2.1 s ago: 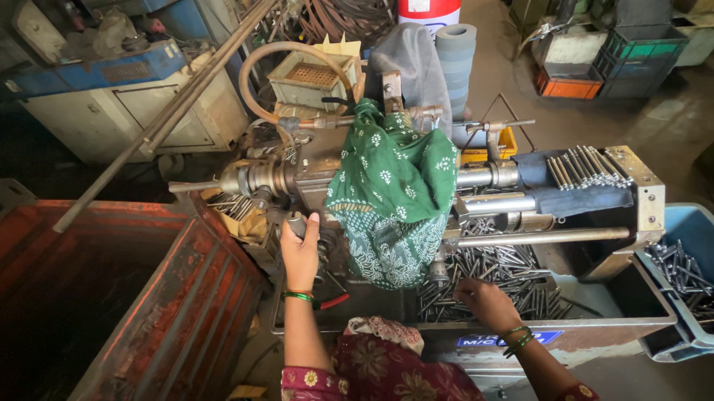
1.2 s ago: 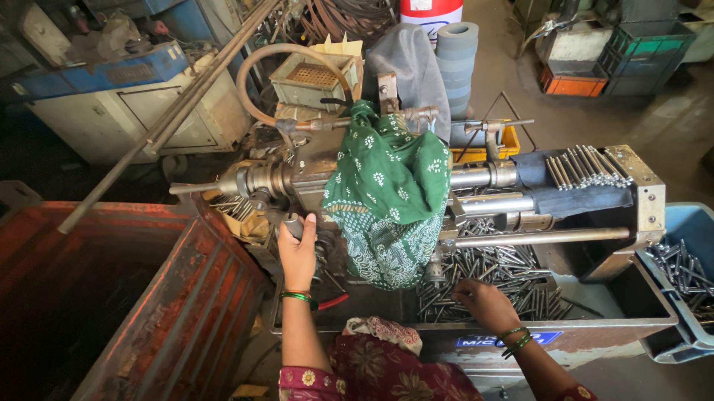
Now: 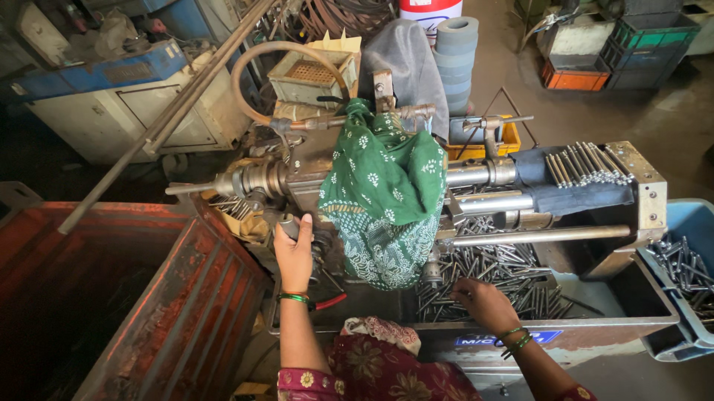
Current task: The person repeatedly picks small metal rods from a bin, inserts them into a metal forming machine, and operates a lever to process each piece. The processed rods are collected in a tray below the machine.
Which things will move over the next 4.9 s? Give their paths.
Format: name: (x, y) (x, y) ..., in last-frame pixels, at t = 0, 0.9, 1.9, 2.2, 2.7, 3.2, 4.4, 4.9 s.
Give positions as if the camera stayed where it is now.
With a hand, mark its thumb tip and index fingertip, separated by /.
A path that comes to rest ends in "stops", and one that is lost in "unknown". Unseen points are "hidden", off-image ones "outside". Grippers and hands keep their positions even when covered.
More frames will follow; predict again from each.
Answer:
right hand: (453, 296)/(456, 292) (452, 296)/(455, 293) (455, 292)/(458, 286) (453, 292)/(456, 288) (451, 295)/(453, 291) (456, 281)/(460, 274) (424, 159)/(430, 168) (426, 157)/(436, 172)

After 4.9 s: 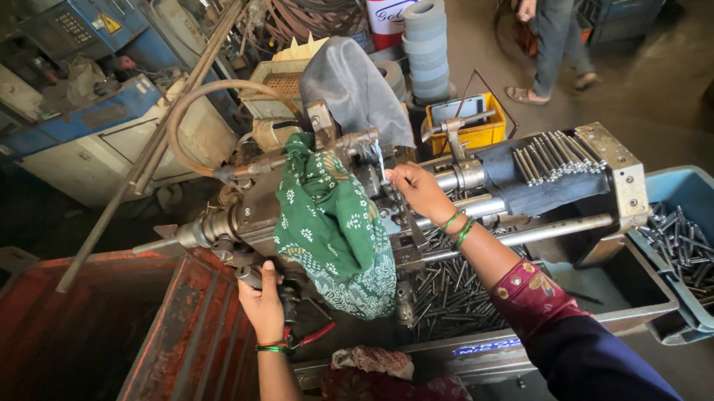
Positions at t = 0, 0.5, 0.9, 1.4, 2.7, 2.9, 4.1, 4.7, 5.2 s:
right hand: (387, 175)/(403, 186) (387, 176)/(399, 187) (389, 177)/(402, 192) (445, 159)/(438, 163) (408, 175)/(396, 174) (411, 174)/(387, 177) (417, 192)/(394, 180) stops

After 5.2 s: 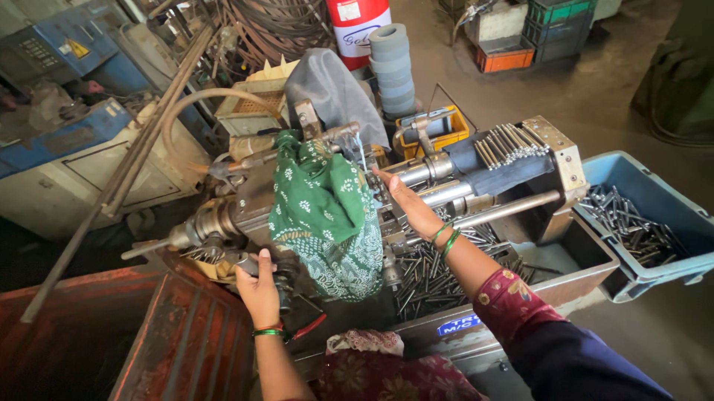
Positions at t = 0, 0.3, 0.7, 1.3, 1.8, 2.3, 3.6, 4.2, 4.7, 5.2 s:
right hand: (395, 180)/(375, 172) (400, 181)/(394, 175) (519, 117)/(518, 115) (524, 129)/(524, 127) (548, 125)/(553, 128) (453, 259)/(451, 255) (458, 240)/(457, 235) (426, 288)/(426, 286) stops

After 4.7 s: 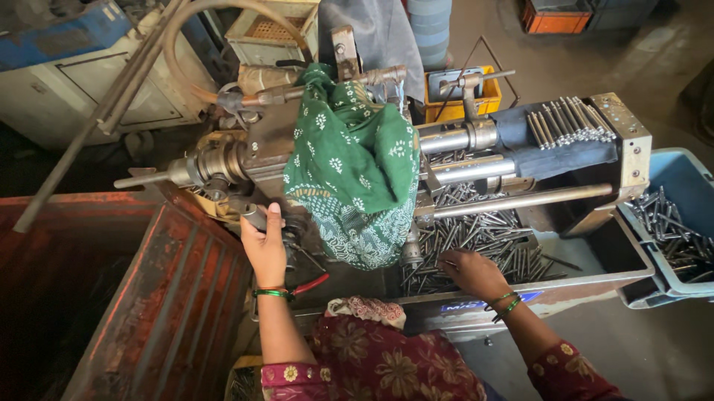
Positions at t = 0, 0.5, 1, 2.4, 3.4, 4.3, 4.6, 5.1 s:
right hand: (439, 265)/(440, 260) (440, 265)/(440, 261) (439, 267)/(439, 262) (440, 268)/(442, 266) (441, 269)/(442, 265) (441, 269)/(443, 264) (442, 264)/(445, 258) (447, 194)/(445, 190)

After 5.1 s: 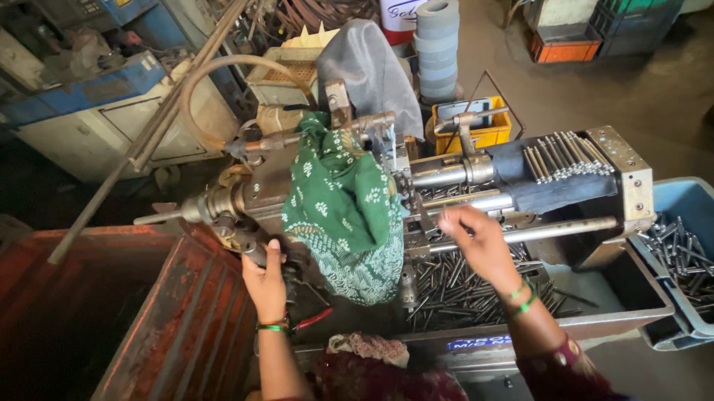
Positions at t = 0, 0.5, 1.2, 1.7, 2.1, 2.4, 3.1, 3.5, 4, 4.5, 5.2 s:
small steel rod: hidden hidden (395, 170) (428, 157) hidden hidden hidden hidden hidden hidden hidden
right hand: (442, 227)/(440, 222) (401, 166)/(407, 171) (398, 165)/(408, 176) (453, 150)/(446, 154) (436, 156)/(424, 156) (422, 158)/(411, 155) (434, 172)/(401, 166) stops

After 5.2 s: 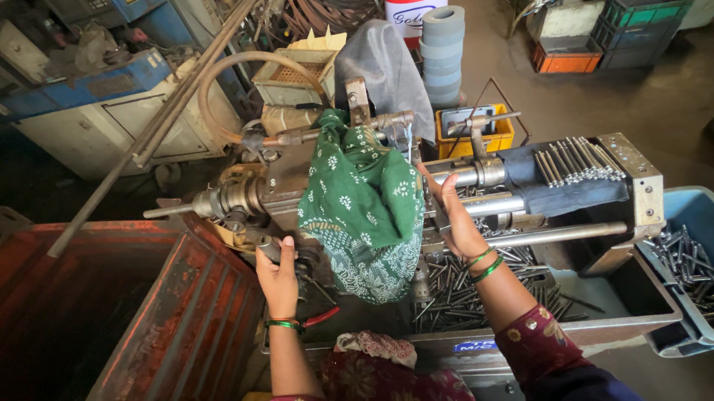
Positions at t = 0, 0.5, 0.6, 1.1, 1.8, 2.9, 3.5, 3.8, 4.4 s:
right hand: (455, 175)/(414, 165) (452, 175)/(415, 166) (451, 174)/(414, 166) (450, 174)/(418, 164) (540, 171)/(540, 160) (445, 282)/(445, 273) (441, 282)/(441, 276) stops

